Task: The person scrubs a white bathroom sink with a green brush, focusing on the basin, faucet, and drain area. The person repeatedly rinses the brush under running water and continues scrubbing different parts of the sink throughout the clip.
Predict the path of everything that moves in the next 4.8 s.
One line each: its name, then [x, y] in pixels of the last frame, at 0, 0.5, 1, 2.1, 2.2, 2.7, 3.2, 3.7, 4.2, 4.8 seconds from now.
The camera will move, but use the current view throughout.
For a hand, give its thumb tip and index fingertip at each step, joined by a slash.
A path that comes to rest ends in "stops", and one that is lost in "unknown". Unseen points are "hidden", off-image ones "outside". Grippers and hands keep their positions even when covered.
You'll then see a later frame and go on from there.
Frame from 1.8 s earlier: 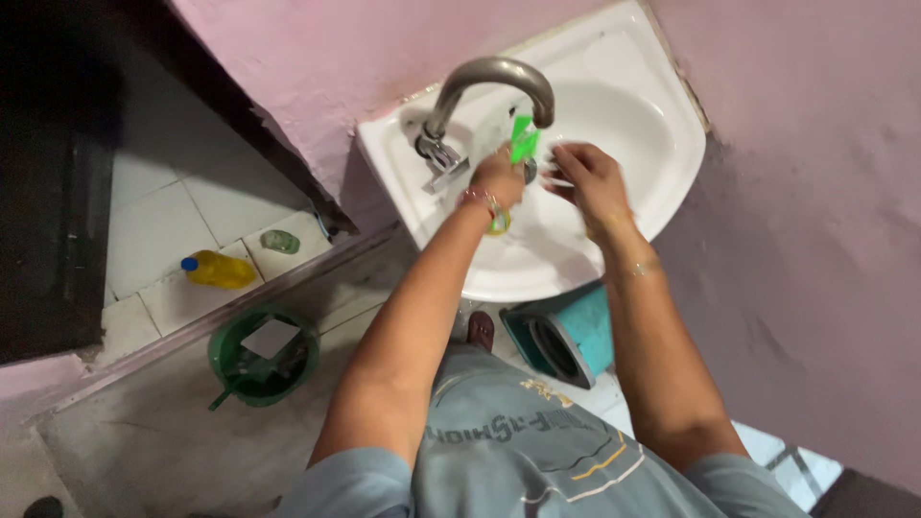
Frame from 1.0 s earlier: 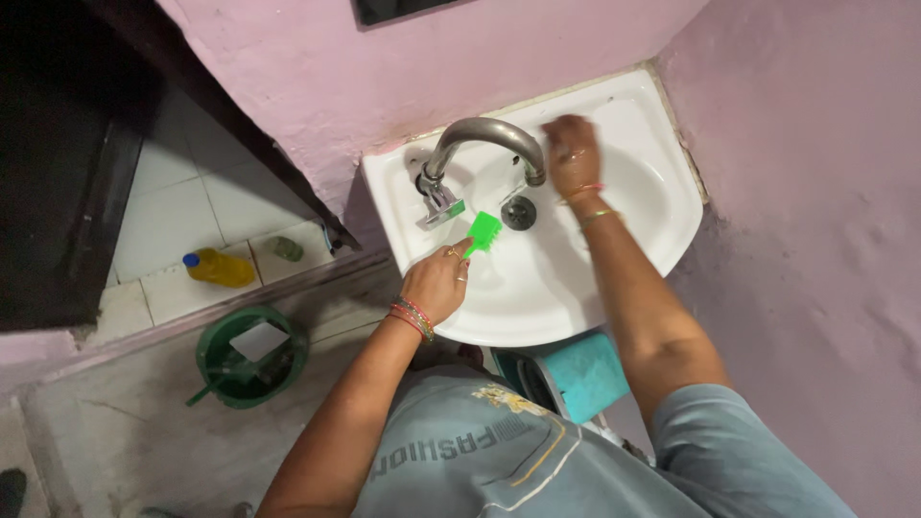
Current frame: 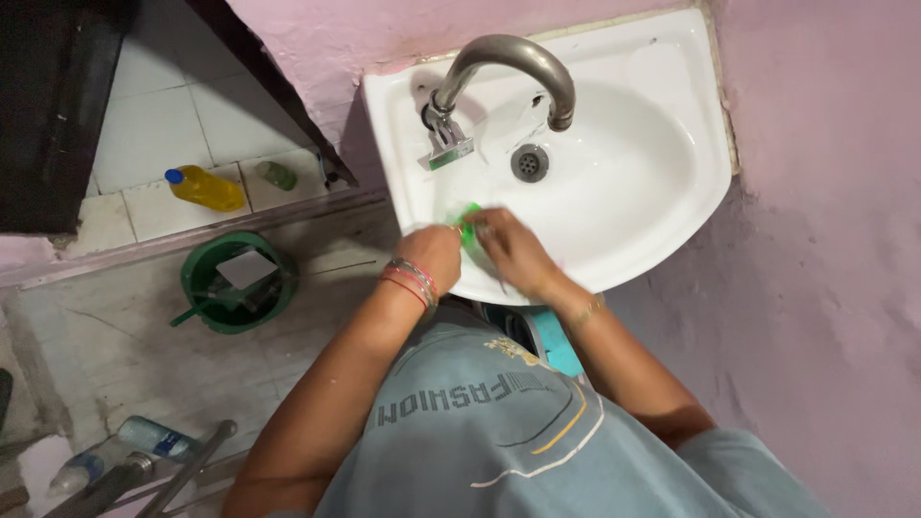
left hand: [454, 243]/[451, 250] [453, 239]/[452, 237] [451, 238]/[457, 237] [458, 236]/[463, 237] [457, 236]/[463, 236] [458, 240]/[466, 237] [458, 239]/[464, 240] [458, 235]/[464, 236] stops
right hand: [485, 233]/[474, 221] [525, 161]/[519, 172] [471, 138]/[460, 133] [594, 72]/[558, 89] [582, 98]/[566, 104] [605, 9]/[577, 25] [462, 48]/[490, 51] [524, 118]/[516, 116] [521, 136]/[515, 133] [495, 152]/[493, 141]

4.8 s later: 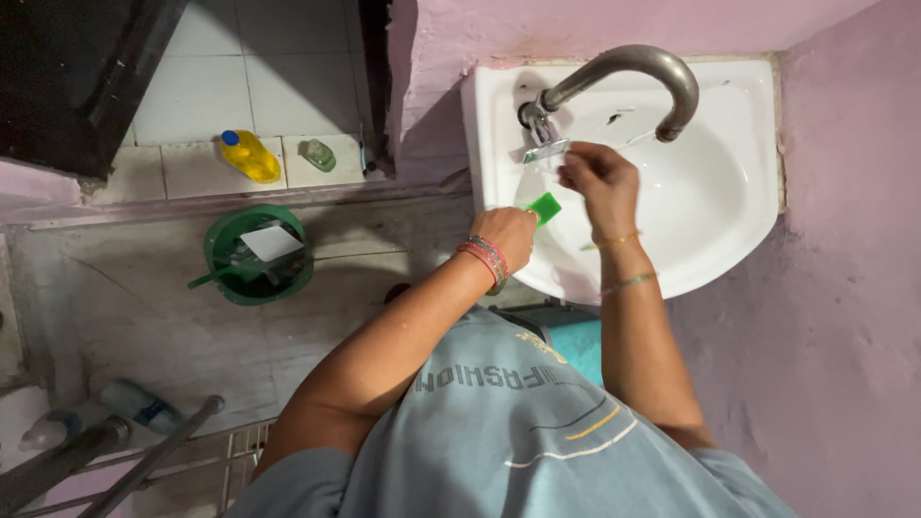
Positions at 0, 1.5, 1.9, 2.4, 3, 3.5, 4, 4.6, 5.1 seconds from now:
green scrub brush: [537, 214] [645, 94] [670, 112] [739, 226] [602, 264] [646, 268] [646, 291] [672, 267] [740, 198]
left hand: [523, 232]/[528, 227] [544, 178]/[532, 115] [543, 175]/[536, 121] [535, 175]/[529, 120] [533, 171]/[524, 119] [534, 171]/[527, 119] [538, 166]/[531, 119] [542, 167]/[540, 126] [547, 171]/[543, 129]
right hand: [577, 154]/[575, 144] [667, 132]/[663, 134] [705, 131]/[690, 134] [733, 236]/[728, 246] [629, 275]/[631, 280] [650, 289]/[646, 295] [637, 302]/[635, 305] [696, 276]/[697, 282] [739, 207]/[735, 220]

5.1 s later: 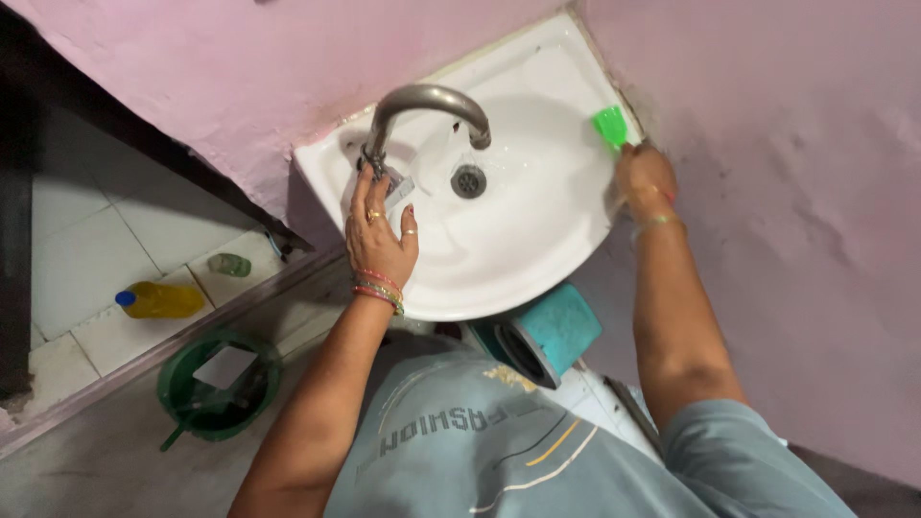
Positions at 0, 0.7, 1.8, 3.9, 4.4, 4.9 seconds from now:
green scrub brush: [617, 140] [589, 77] [469, 82] [525, 207] [548, 203] [568, 187]
left hand: [407, 209]/[382, 176] [406, 211]/[385, 178] [396, 209]/[377, 179] [404, 202]/[399, 206] [397, 206]/[387, 202] [384, 207]/[373, 178]
right hand: [619, 149]/[625, 160] [573, 88]/[572, 101] [507, 108]/[510, 110] [546, 219]/[539, 210] [550, 204]/[557, 207] [565, 203]/[566, 202]

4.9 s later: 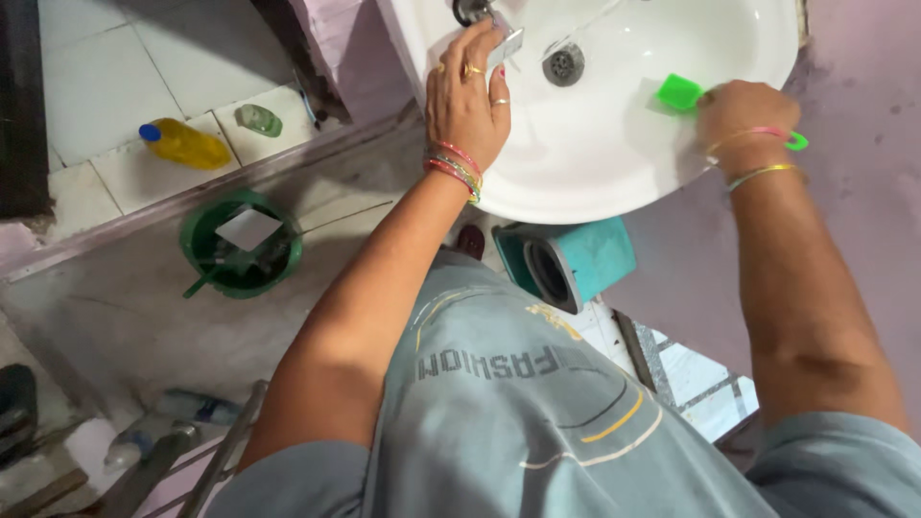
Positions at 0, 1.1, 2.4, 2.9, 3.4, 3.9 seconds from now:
green scrub brush: [695, 99] [699, 50] outside outside outside outside
left hand: [496, 74]/[495, 29] [493, 62]/[491, 24] [476, 63]/[466, 24] [475, 65]/[458, 28] [476, 69]/[458, 29] [478, 67]/[451, 22]
right hand: [686, 119]/[685, 118] [695, 56]/[703, 64] outside outside outside outside

